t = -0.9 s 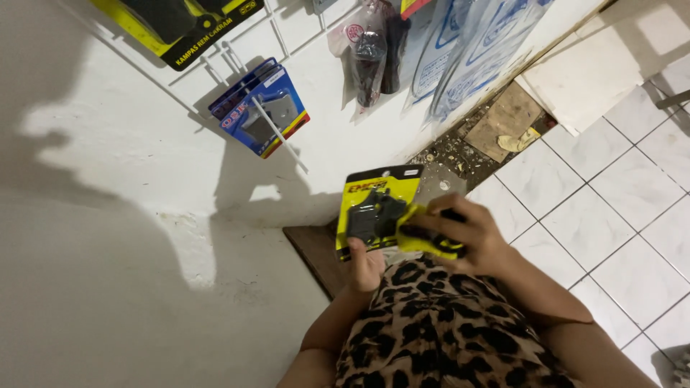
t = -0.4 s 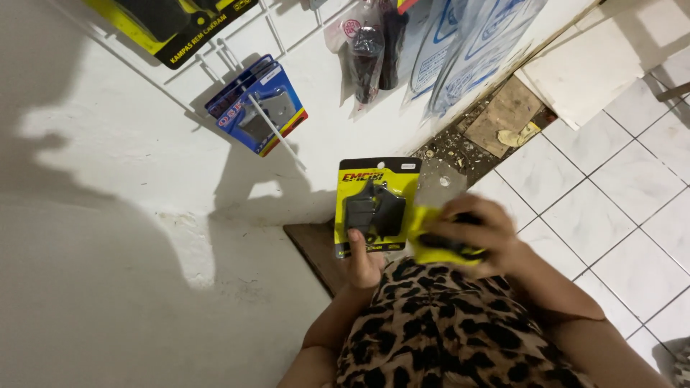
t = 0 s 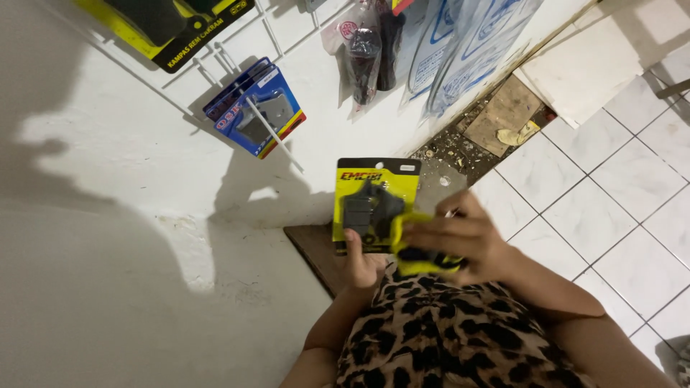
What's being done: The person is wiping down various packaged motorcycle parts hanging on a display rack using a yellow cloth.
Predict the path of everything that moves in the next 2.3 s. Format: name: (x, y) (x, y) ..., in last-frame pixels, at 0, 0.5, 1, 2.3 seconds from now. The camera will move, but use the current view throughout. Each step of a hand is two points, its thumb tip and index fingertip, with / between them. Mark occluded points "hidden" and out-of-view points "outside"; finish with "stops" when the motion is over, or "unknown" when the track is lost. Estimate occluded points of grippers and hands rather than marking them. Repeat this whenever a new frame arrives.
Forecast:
yellow and black brake pad package: (374, 206) (381, 205) (384, 203) (396, 192)
yellow and black cloth: (424, 246) (412, 246) (417, 225) (412, 224)
left hand: (354, 229)/(363, 204) (372, 234)/(368, 214) (366, 240)/(377, 225) (362, 245)/(382, 205)
right hand: (436, 272)/(408, 235) (421, 270)/(399, 237) (425, 252)/(407, 217) (399, 254)/(397, 220)

